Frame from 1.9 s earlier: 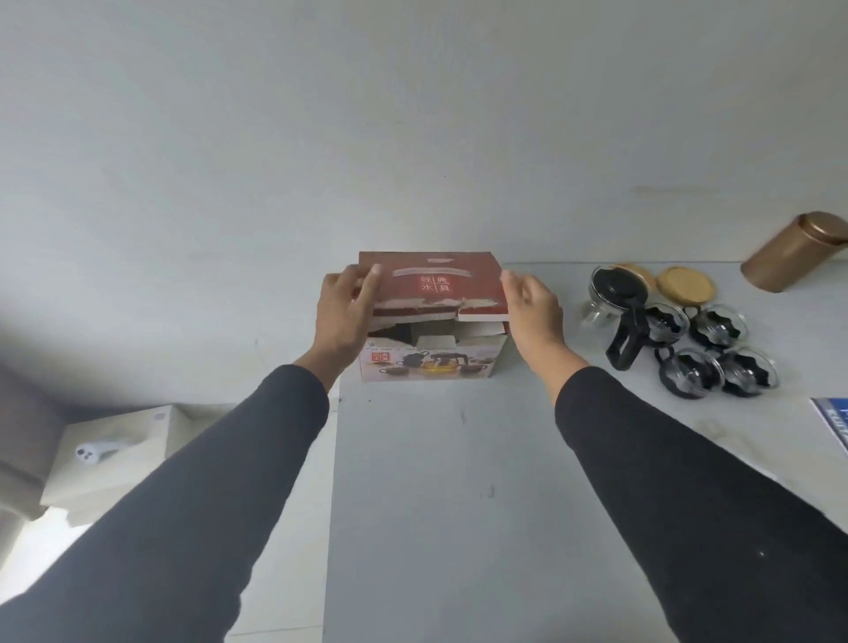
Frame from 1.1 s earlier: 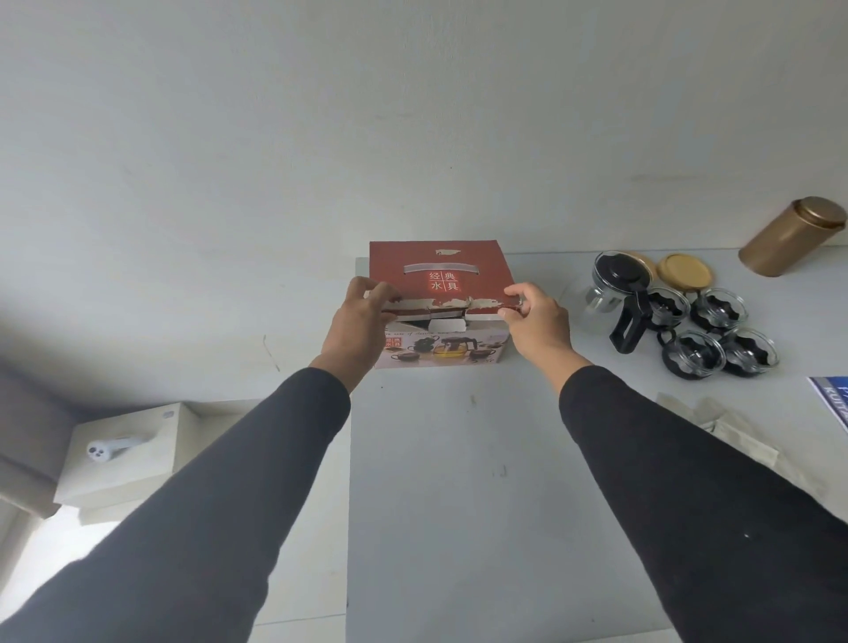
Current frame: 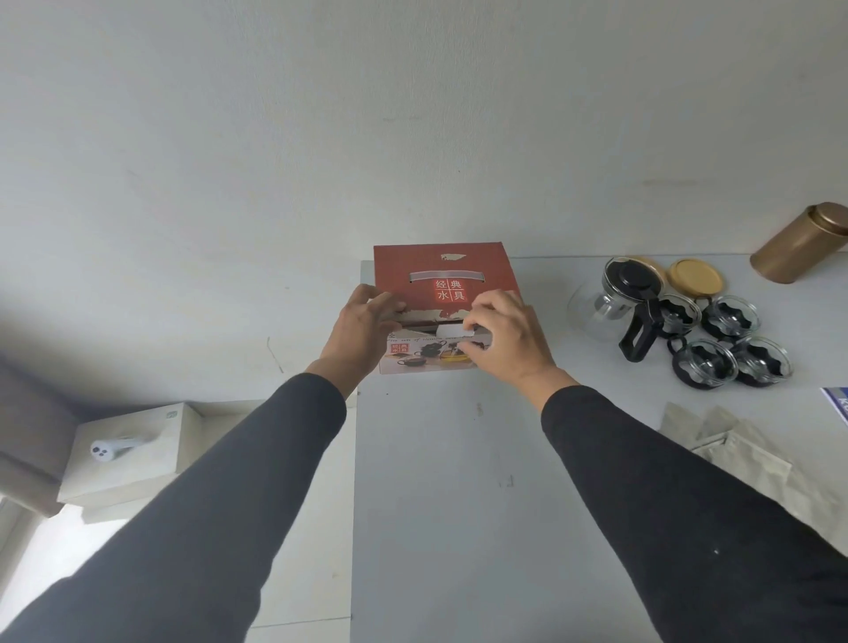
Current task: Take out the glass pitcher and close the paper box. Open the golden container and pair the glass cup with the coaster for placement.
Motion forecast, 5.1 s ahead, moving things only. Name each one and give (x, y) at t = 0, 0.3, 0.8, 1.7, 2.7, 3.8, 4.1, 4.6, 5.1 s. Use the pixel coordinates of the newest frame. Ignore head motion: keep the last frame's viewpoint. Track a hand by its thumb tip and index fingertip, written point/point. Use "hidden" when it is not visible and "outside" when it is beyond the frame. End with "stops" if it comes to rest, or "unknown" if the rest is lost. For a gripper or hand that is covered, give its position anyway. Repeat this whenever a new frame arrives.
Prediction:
red paper box: (444, 304) (445, 303) (443, 301) (440, 267) (393, 266) stops
golden container lid: (832, 217) (832, 217) (832, 217) (832, 217) (832, 217) (827, 216) (818, 216) (828, 214) outside
left hand: (389, 321)/(398, 305) (388, 321)/(397, 307) (395, 323)/(401, 287) (404, 274)/(392, 234) (796, 268)/(768, 207) (838, 265)/(782, 228) outside/(797, 216) outside/(798, 221) (777, 292)/(754, 267)
right hand: (467, 347)/(474, 335) (467, 333)/(467, 332) (471, 323)/(474, 280) (470, 276)/(480, 227) outside (842, 213)/(845, 201) (822, 214)/(831, 202) (829, 217)/(825, 199) outside

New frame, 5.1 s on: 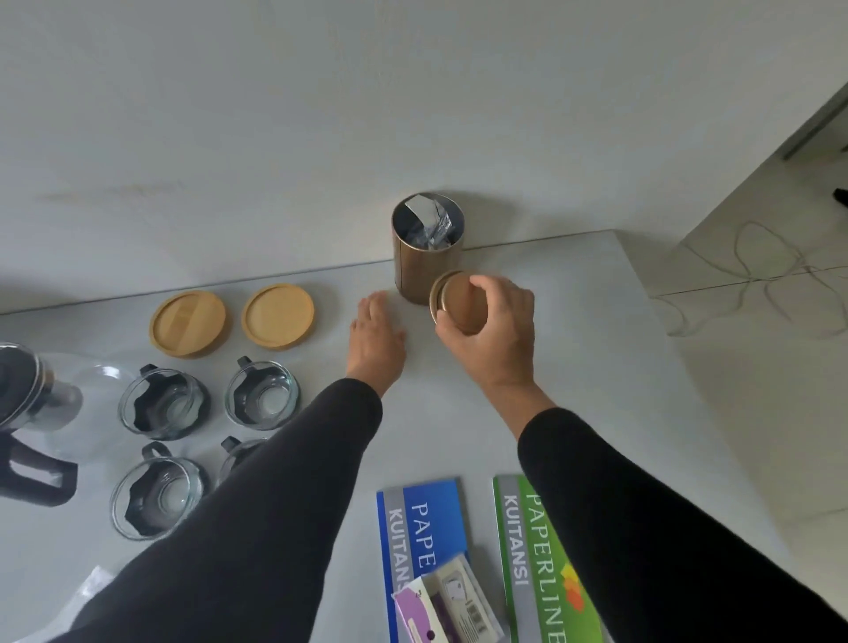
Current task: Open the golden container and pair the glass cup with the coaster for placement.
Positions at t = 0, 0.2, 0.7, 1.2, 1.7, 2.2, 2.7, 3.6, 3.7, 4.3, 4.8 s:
golden container lid: (460, 302) (449, 345) (445, 351) (449, 352) stops
glass cup with black handle: (262, 394) (262, 394) (262, 394) (262, 394) (262, 394) (262, 394) (259, 387) (367, 456) (361, 456) (352, 466) (352, 466)
round wooden coaster: (278, 316) (278, 316) (278, 316) (278, 316) (278, 316) (278, 316) (278, 316) (278, 316) (278, 316) (278, 316) (257, 318)
left hand: (397, 328)/(376, 290) (395, 341)/(386, 306) (396, 340)/(383, 307) (272, 403)/(264, 365) (99, 571)/(66, 545) (122, 567)/(106, 534) (118, 564)/(93, 534) (116, 570)/(96, 536) (113, 568)/(96, 534) (110, 566)/(93, 536) (109, 568)/(77, 537)
right hand: (441, 310)/(471, 283) (429, 361)/(457, 332) (427, 370)/(455, 320) (353, 395)/(395, 339) (214, 500)/(260, 423) (212, 434)/(259, 362) (222, 431)/(264, 359) (324, 511)/(361, 434) (318, 514)/(355, 433) (263, 396)/(289, 336) (233, 349)/(271, 298)

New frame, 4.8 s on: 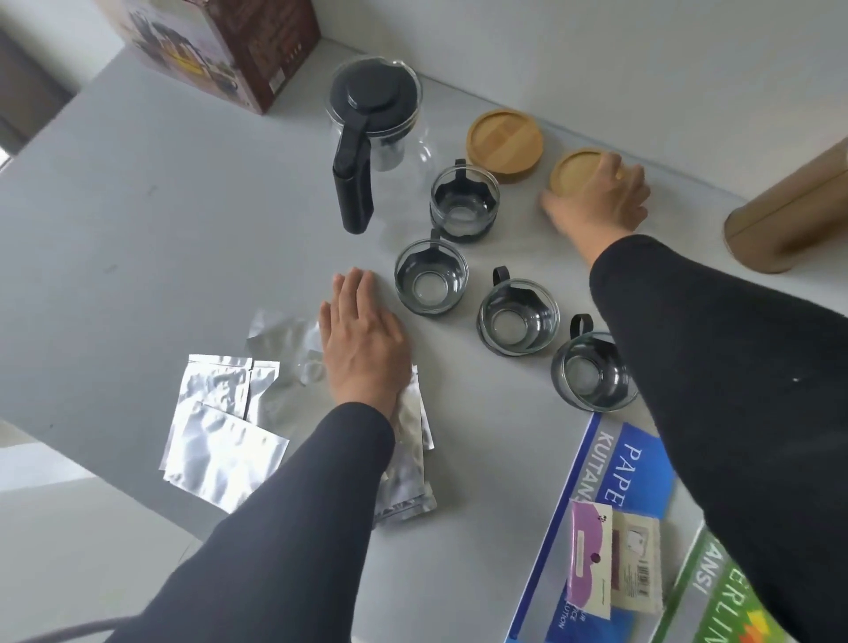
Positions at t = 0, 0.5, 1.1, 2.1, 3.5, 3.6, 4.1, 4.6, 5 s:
glass cup with black handle: (594, 370) (594, 370) (594, 370) (603, 357) (600, 170) stops
glass cup with black handle: (517, 317) (517, 317) (517, 317) (517, 317) (517, 317) (517, 317) (517, 317) (577, 246) (573, 239)
round wooden coaster: (579, 176) (577, 219) (553, 245) (549, 256) stops
right hand: (543, 193)/(605, 165) (542, 227)/(627, 200) (520, 246)/(607, 222) (548, 367)/(650, 342) (597, 183)/(684, 161) (564, 232)/(651, 201) (479, 333)/(562, 275) (535, 261)/(624, 201) (534, 253)/(622, 193)

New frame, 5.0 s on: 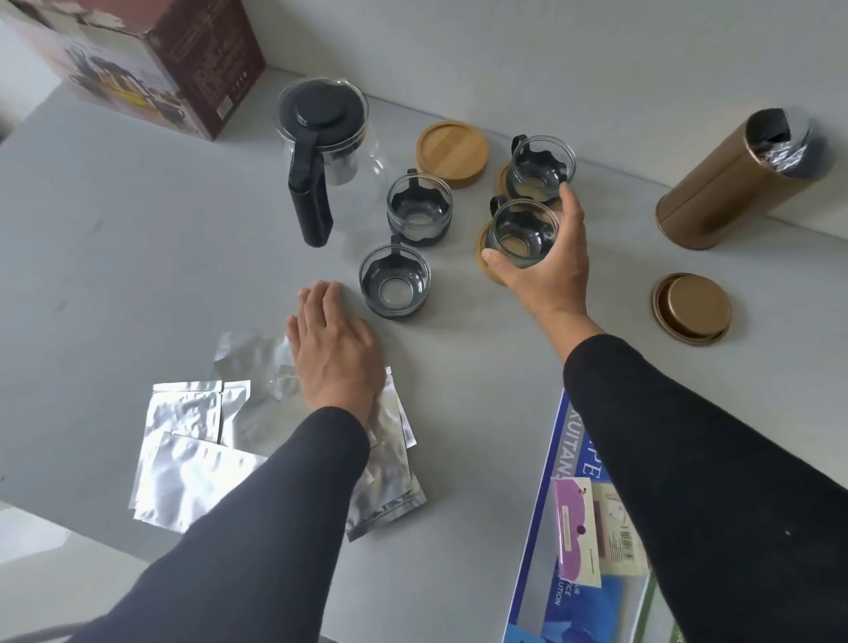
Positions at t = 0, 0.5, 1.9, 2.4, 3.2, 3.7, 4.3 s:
glass cup with black handle: (420, 207) (420, 207) (422, 199) (494, 234) (473, 350) (474, 342) (474, 342)
left hand: (345, 318)/(329, 283) (324, 302)/(331, 289) (298, 254)/(280, 227) (296, 252)/(280, 230) (309, 272)/(293, 235) stops
right hand: (489, 249)/(562, 187) (488, 205)/(522, 157) (391, 205)/(432, 153) (448, 240)/(508, 193) (438, 311)/(489, 280) (418, 169)/(464, 130) (407, 157)/(470, 120)

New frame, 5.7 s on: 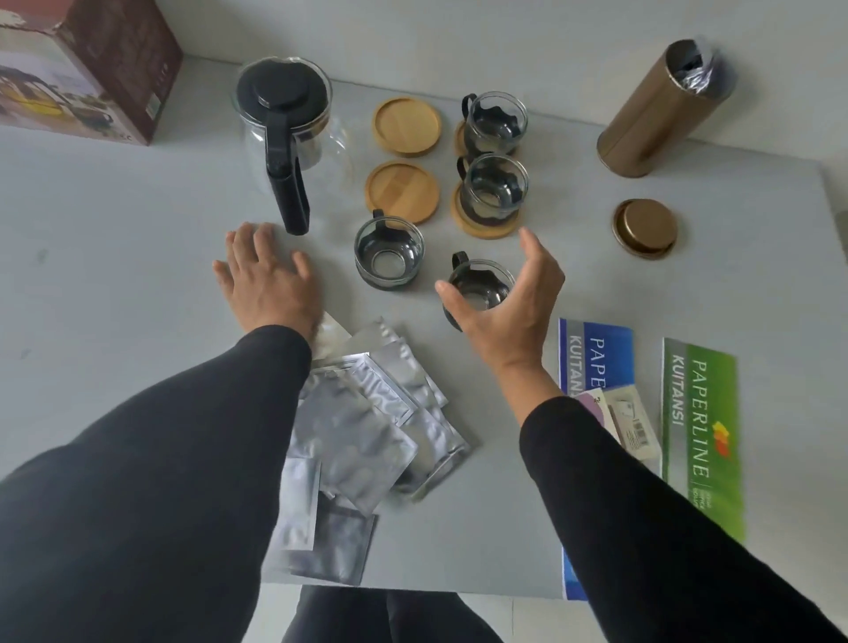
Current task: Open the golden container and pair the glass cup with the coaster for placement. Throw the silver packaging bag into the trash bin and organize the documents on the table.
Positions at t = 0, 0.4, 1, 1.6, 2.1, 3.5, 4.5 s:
glass cup with black handle: (478, 292) (484, 295) (429, 115) (412, 104) stops
glass cup with black handle: (390, 252) (390, 252) (390, 252) (390, 252) (390, 252) (406, 170) (407, 178)
left hand: (292, 255)/(270, 230) (290, 257)/(271, 234) (297, 260)/(276, 235) (300, 261)/(274, 232) (298, 257)/(273, 230) (293, 260)/(271, 231) (295, 246)/(289, 242)
right hand: (442, 277)/(516, 237) (444, 311)/(503, 282) (388, 132)/(450, 111) (377, 121)/(433, 98) (387, 103)/(460, 82) (374, 185)/(423, 123) (383, 309)/(425, 264)

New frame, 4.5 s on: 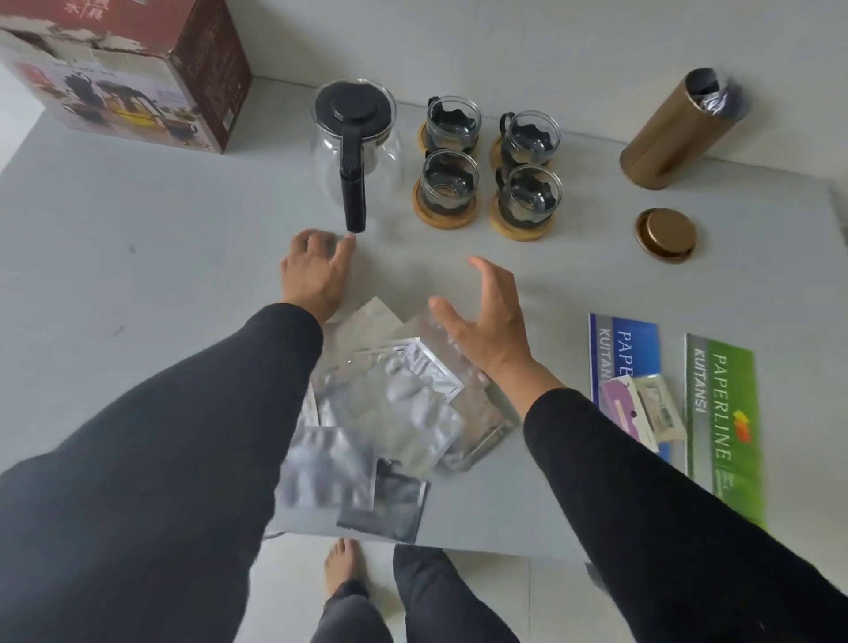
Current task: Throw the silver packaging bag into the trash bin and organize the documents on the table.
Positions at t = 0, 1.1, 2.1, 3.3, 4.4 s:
bunch of silver packaging bags: (387, 418) (371, 405) (384, 389) (679, 429) (636, 565)
left hand: (351, 242)/(342, 239) (378, 496)/(347, 363) (373, 439)/(351, 354) outside/(797, 461) (732, 608)/(747, 573)
right hand: (433, 297)/(468, 260) (366, 440)/(426, 352) (367, 421)/(429, 377) outside (761, 640)/(776, 625)

